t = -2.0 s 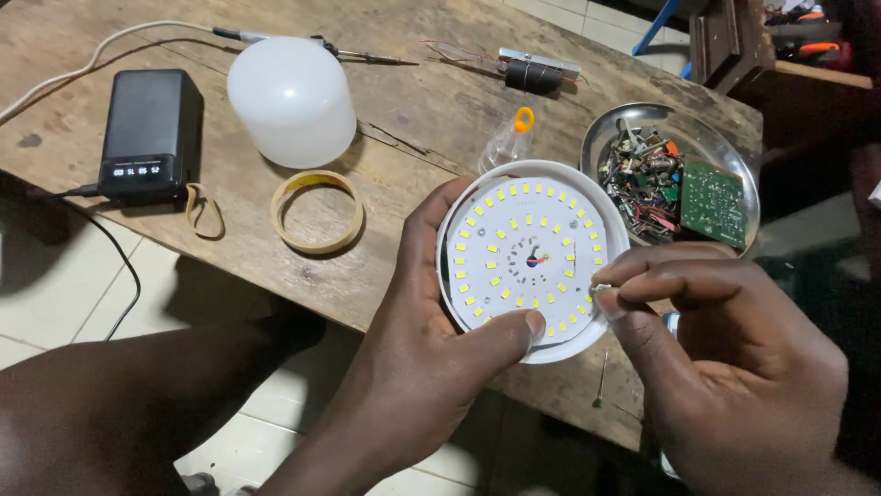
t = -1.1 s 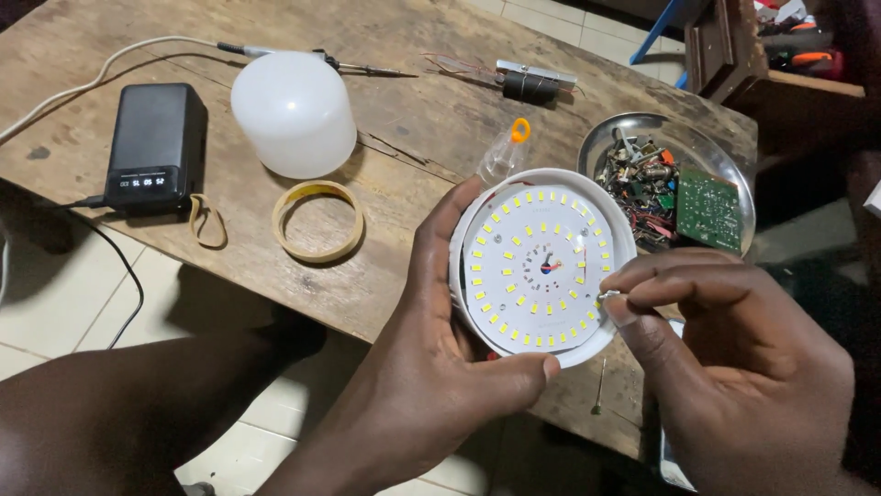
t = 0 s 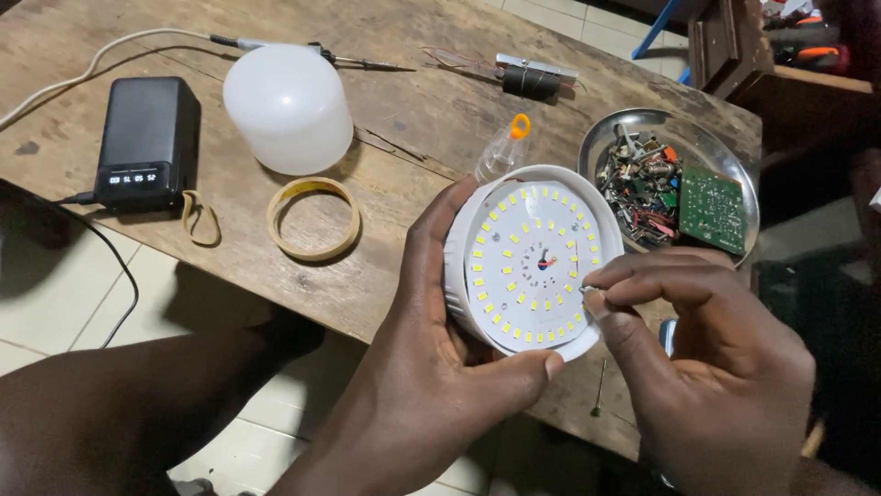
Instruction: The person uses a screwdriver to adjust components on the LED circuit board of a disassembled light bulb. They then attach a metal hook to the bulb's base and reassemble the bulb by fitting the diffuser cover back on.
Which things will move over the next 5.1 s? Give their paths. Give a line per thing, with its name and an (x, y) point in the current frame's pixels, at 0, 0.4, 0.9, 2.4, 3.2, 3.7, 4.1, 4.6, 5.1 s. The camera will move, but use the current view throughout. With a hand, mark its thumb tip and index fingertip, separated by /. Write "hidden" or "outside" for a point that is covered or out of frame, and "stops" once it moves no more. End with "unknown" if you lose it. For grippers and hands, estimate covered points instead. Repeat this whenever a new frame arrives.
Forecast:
white LED bulb body with circuit board: (535, 265) (532, 267) (537, 269) (493, 241) (528, 281) (557, 303) (545, 294) (539, 285) (537, 278)
small silver screw: (585, 289) (579, 289) (578, 290) hidden (576, 315) (578, 314) (580, 313) (581, 312) (575, 299)
left hand: (553, 358)/(477, 186) (551, 359)/(476, 186) (544, 363)/(476, 186) (514, 317)/(432, 186) (544, 360)/(483, 212) (562, 385)/(525, 236) (556, 371)/(500, 225) (550, 366)/(493, 218) (546, 360)/(488, 211)
right hand: (602, 294)/(619, 294) (594, 287)/(602, 299) (600, 293)/(593, 305) (621, 279)/(628, 269) (577, 324)/(583, 305) (593, 344)/(599, 343) (604, 335)/(604, 331) (599, 320)/(593, 310) (586, 307)/(598, 308)

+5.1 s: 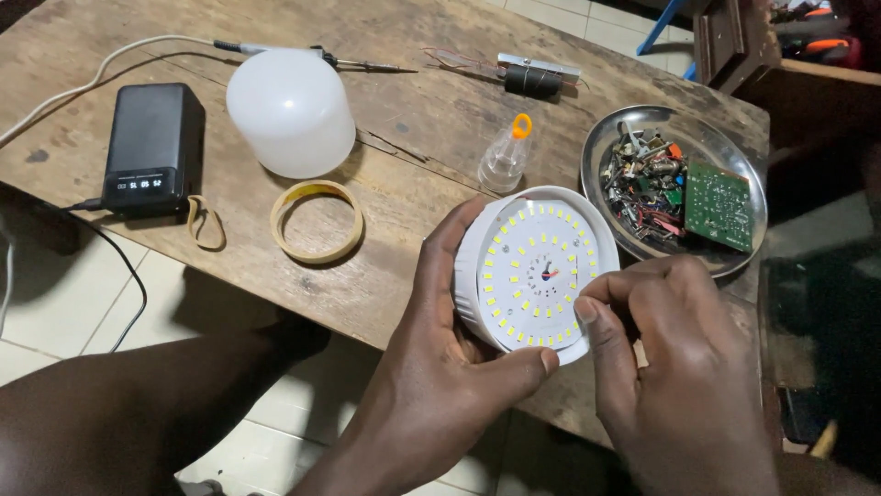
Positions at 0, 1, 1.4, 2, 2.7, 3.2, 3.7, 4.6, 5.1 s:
white LED bulb body with circuit board: (537, 276) (533, 264) (533, 264) (527, 259) (535, 272) (542, 275) (540, 273) (527, 261) (392, 195)
small silver screw: (577, 296) hidden hidden (572, 287) (576, 296) hidden hidden (570, 290) (550, 288)
left hand: (547, 357)/(487, 208) (545, 351)/(484, 193) (547, 349)/(482, 194) (542, 345)/(474, 195) (549, 356)/(486, 204) (550, 361)/(493, 204) (552, 359)/(491, 203) (539, 346)/(474, 194) (411, 235)/(327, 147)
right hand: (588, 304)/(599, 304) (587, 289)/(586, 292) (589, 292)/(592, 292) (587, 295)/(584, 290) (583, 303)/(585, 299) (582, 305)/(591, 309) (579, 305)/(587, 306) (588, 294)/(592, 297) (468, 360)/(477, 323)

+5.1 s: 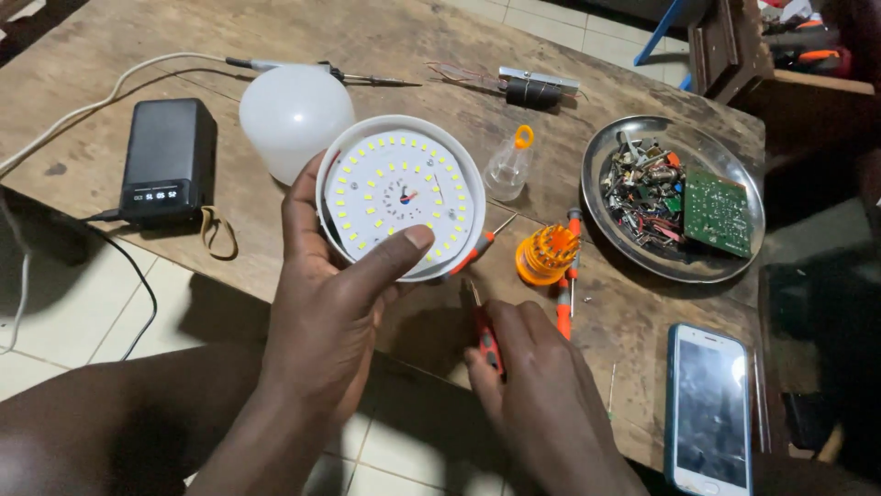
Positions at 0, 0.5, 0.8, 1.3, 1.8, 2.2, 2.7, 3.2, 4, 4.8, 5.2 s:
white LED bulb body with circuit board: (401, 198) (443, 230) (476, 259) (478, 259) (486, 263) (487, 264) (485, 251) (486, 255) (489, 255) (498, 257) (486, 253)
red-handled screwdriver: (487, 339) (644, 292) (611, 292) (601, 293) (584, 311) (596, 318) (595, 321) (596, 321) (594, 318) (618, 318) (577, 321)
small silver screw: (553, 288) (532, 286) (518, 285) (513, 285) (518, 289) (518, 291) (511, 281) (515, 284) (520, 285) (529, 282) (515, 282)
left hand: (420, 237)/(338, 153) (463, 274)/(389, 173) (492, 304)/(428, 186) (498, 305)/(434, 188) (498, 309)/(437, 187) (496, 313)/(438, 190) (492, 302)/(437, 179) (492, 304)/(441, 182) (501, 300)/(438, 186) (516, 303)/(440, 187) (500, 298)/(439, 183)
right hand: (473, 360)/(482, 323) (640, 292)/(688, 264) (603, 302)/(649, 254) (593, 302)/(639, 262) (593, 295)/(588, 301) (559, 299)/(587, 303) (567, 309)/(593, 330) (570, 300)/(574, 313) (578, 319)/(579, 304) (596, 297)/(602, 305) (560, 320)/(565, 303)

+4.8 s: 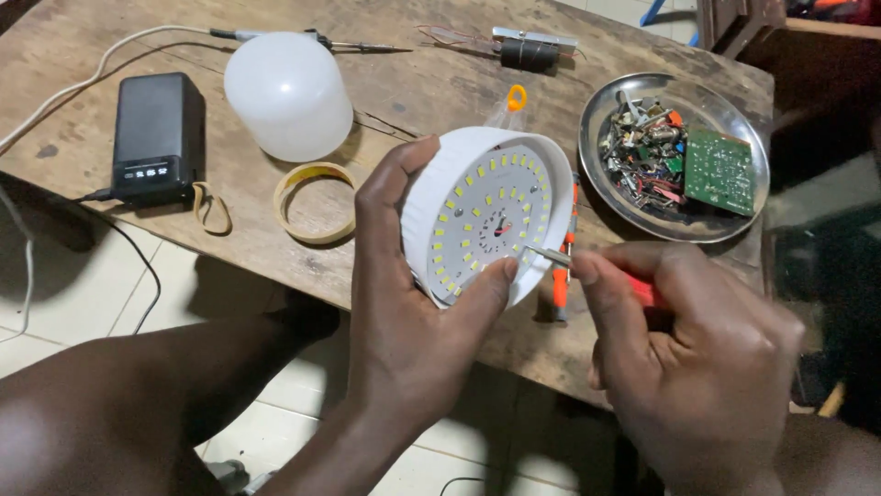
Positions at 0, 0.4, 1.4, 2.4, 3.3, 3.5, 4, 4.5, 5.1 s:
white LED bulb body with circuit board: (489, 218) (477, 215) (312, 132) (330, 127) (538, 260) (538, 260) (532, 257) (536, 259) (530, 253)
red-handled screwdriver: (613, 277) (571, 281) (507, 271) (526, 293) stops
orange and grey precision screwdriver: hidden hidden (471, 221) (540, 259) (673, 305) (662, 301) (634, 329) (646, 318) (631, 332)
left hand: (508, 265)/(427, 148) (493, 261)/(426, 144) (355, 169)/(235, 86) (198, 99)/(250, 77) (454, 214)/(484, 189) (459, 216)/(486, 187) (454, 214)/(484, 190) (454, 217)/(485, 186) (445, 212)/(479, 191)
right hand: (590, 256)/(597, 265) (554, 281)/(559, 264) (501, 281)/(519, 292) (512, 274)/(528, 271) (613, 301)/(664, 276) (601, 295)/(648, 271) (573, 330)/(614, 293) (582, 319)/(631, 283) (568, 323)/(606, 303)

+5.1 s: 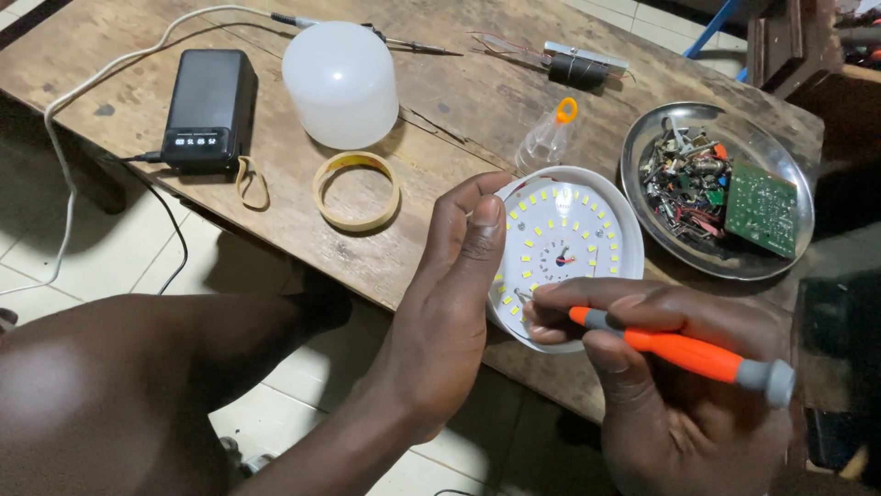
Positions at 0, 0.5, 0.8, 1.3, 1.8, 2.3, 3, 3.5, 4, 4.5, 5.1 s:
white LED bulb body with circuit board: (564, 258) (572, 261) (569, 257) (564, 252) (471, 184) (466, 184) (493, 203) (552, 253) (568, 266) (573, 270) (569, 264)
orange and grey precision screwdriver: (666, 344) (692, 333) (677, 359) (692, 338) (760, 264) (638, 271) stops
small silver screw: hidden hidden hidden hidden (617, 286) (617, 286) (614, 297) (609, 309) (562, 321) (550, 310) (551, 311)
left hand: (487, 205)/(517, 193) (522, 265)/(533, 178) (517, 272)/(528, 178) (520, 257)/(519, 177) (419, 203)/(411, 124) (414, 200)/(411, 126) (445, 216)/(436, 144) (505, 255)/(507, 186) (520, 270)/(523, 196) (531, 278)/(530, 201) (535, 278)/(533, 201)
right hand: (602, 328)/(643, 312) (628, 331)/(677, 294) (598, 346)/(638, 317) (623, 330)/(671, 294) (709, 271)/(746, 249) (631, 298)/(660, 279) (649, 287)/(647, 279) (635, 309)/(622, 299) (577, 323)/(568, 313) (570, 311)/(561, 302) (566, 314)/(564, 308)

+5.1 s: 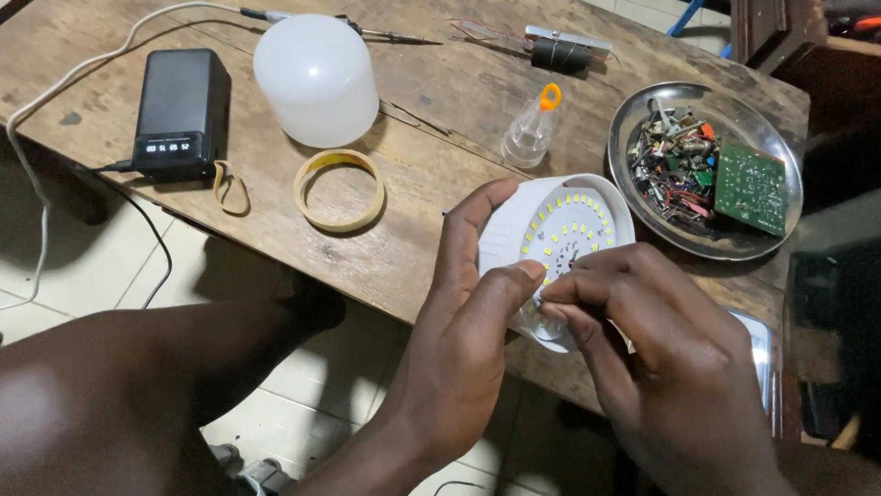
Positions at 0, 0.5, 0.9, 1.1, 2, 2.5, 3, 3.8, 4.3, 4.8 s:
white LED bulb body with circuit board: (556, 254) (554, 248) (554, 234) (556, 231) (548, 236) (545, 243) (463, 196) (460, 194) (511, 233) (515, 236)
red-handled screwdriver: (543, 298) (543, 298) (543, 298) (543, 298) (543, 298) (543, 298) (543, 298) (669, 285) (599, 293) (593, 296)
small silver screw: (541, 302) hidden hidden hidden hidden hidden hidden hidden (496, 276) (496, 276)
left hand: (522, 269)/(517, 191) (535, 273)/(521, 186) (535, 275)/(520, 177) (546, 280)/(528, 174) (534, 275)/(507, 178) (530, 275)/(504, 181) (398, 205)/(401, 135) (396, 165)/(397, 138) (457, 200)/(458, 178) (465, 205)/(462, 180)
right hand: (555, 304)/(553, 299) (559, 306)/(555, 295) (556, 297)/(552, 296) (563, 302)/(558, 293) (563, 301)/(554, 301) (570, 296)/(570, 289) (606, 295)/(601, 311) (678, 289)/(731, 263) (588, 299)/(639, 254) (584, 299)/(625, 259)

